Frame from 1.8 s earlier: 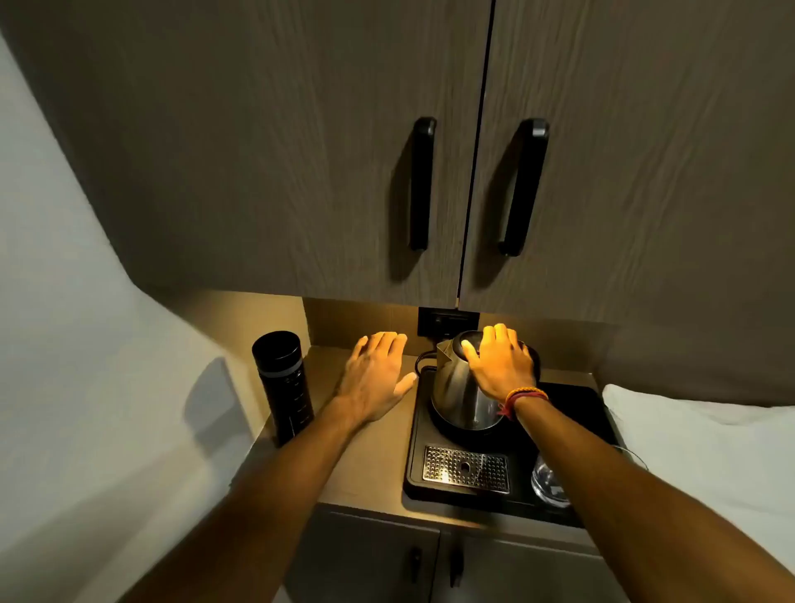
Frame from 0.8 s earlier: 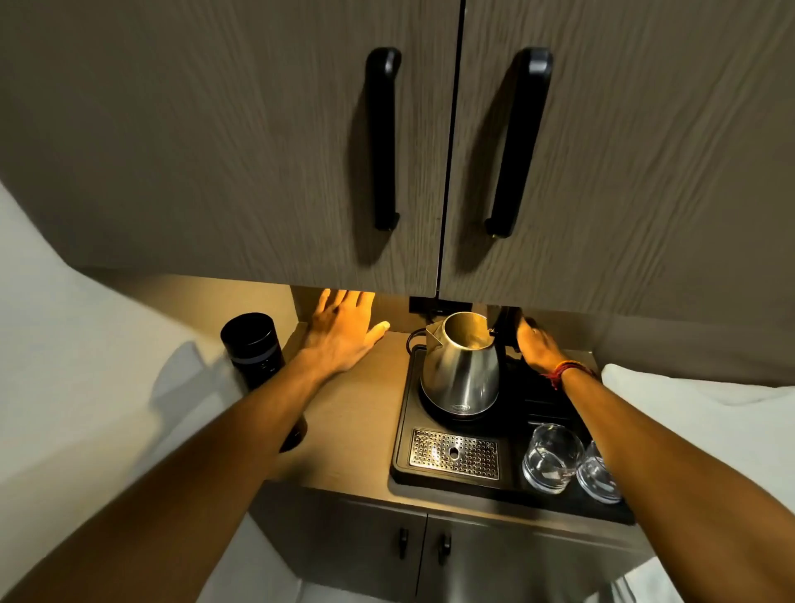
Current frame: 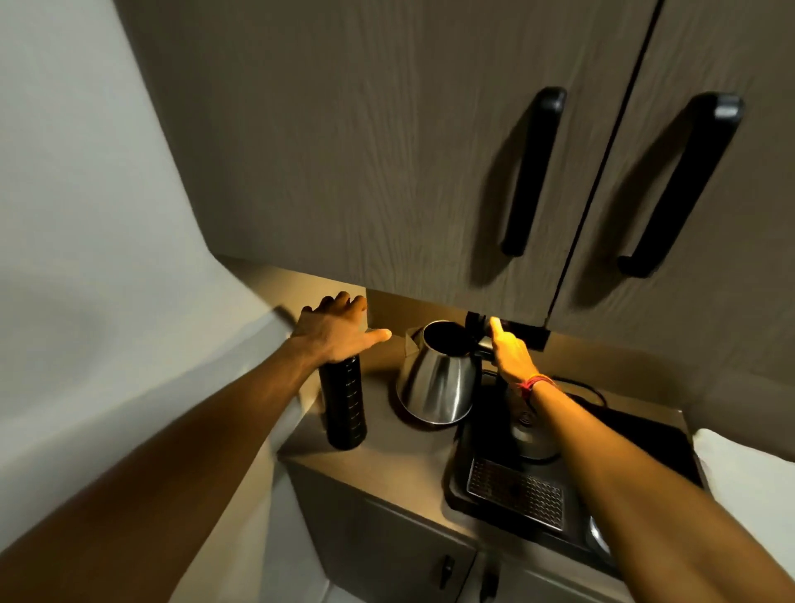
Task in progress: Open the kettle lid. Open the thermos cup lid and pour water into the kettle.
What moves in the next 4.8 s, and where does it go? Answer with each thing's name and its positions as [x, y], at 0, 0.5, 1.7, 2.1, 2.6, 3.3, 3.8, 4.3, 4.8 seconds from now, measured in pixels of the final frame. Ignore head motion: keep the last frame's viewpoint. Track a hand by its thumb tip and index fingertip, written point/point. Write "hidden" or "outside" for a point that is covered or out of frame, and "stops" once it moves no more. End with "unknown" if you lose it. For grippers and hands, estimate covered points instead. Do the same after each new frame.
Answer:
stainless steel electric kettle: [439, 375] [407, 390] stops
tall black thermos cup: [343, 389] [343, 389] [343, 389] [341, 392] [342, 393] [324, 378] stops
round black thermos lid: [335, 317] [339, 330] [406, 467] stops
left hand: [385, 333]/[361, 308] [363, 336]/[336, 303] [426, 451]/[404, 410] [365, 377]/[319, 346] [374, 385]/[345, 350] [378, 389]/[359, 338] [373, 388]/[360, 337] stops
right hand: [502, 352]/[499, 355] [449, 357]/[449, 339] [448, 355]/[440, 328] [448, 358]/[439, 331] [444, 352]/[442, 346] [448, 360]/[446, 348] stops

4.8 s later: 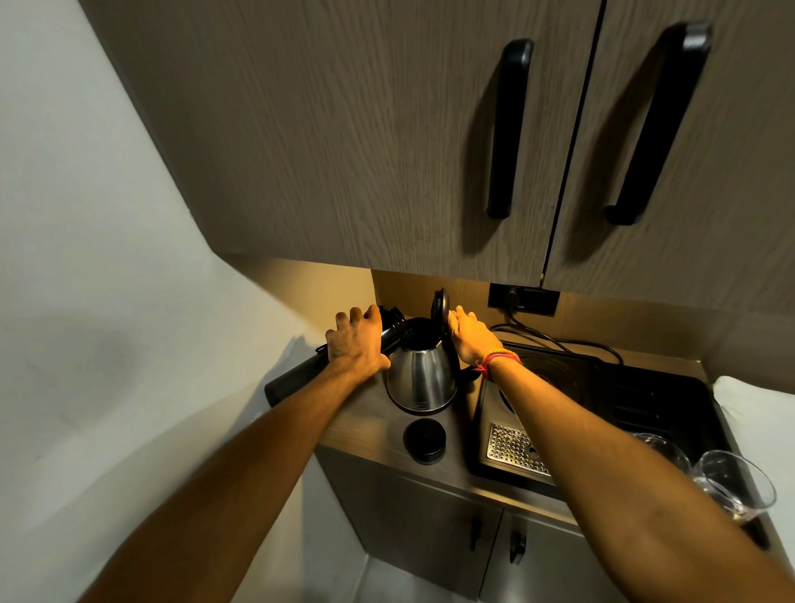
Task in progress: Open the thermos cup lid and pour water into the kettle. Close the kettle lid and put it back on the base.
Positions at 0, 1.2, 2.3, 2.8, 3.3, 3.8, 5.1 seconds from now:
stainless steel electric kettle: [422, 368] [418, 368] [419, 367] [419, 367] [419, 367] [419, 367] [443, 351]
tall black thermos cup: [334, 358] [354, 369] [354, 365] [354, 365] [352, 375] [354, 373] [354, 352]
round black thermos lid: [425, 440] [425, 440] [425, 439] [402, 362] [338, 315] stops
left hand: [383, 364]/[369, 317] [374, 341]/[327, 319] [405, 426]/[401, 384] [367, 385]/[320, 366] [367, 352]/[338, 336] [368, 360]/[336, 336] [454, 358]/[439, 302]
right hand: [455, 336]/[451, 320] [414, 328]/[422, 310] [413, 422]/[420, 402] [384, 384]/[390, 341] [333, 342]/[325, 303] [313, 335]/[344, 295] [484, 322]/[482, 312]

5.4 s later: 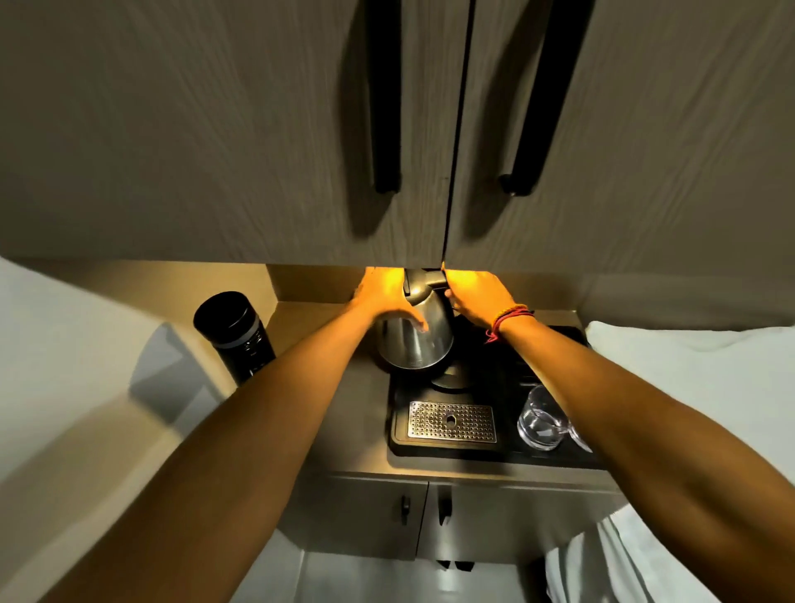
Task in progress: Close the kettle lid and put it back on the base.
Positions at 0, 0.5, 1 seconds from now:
stainless steel electric kettle: [415, 324] [458, 336] [463, 337]
left hand: [429, 326]/[398, 294] [480, 342]/[462, 286] [479, 338]/[442, 272]
right hand: [455, 294]/[451, 288] [505, 311]/[503, 296] [511, 317]/[518, 285]

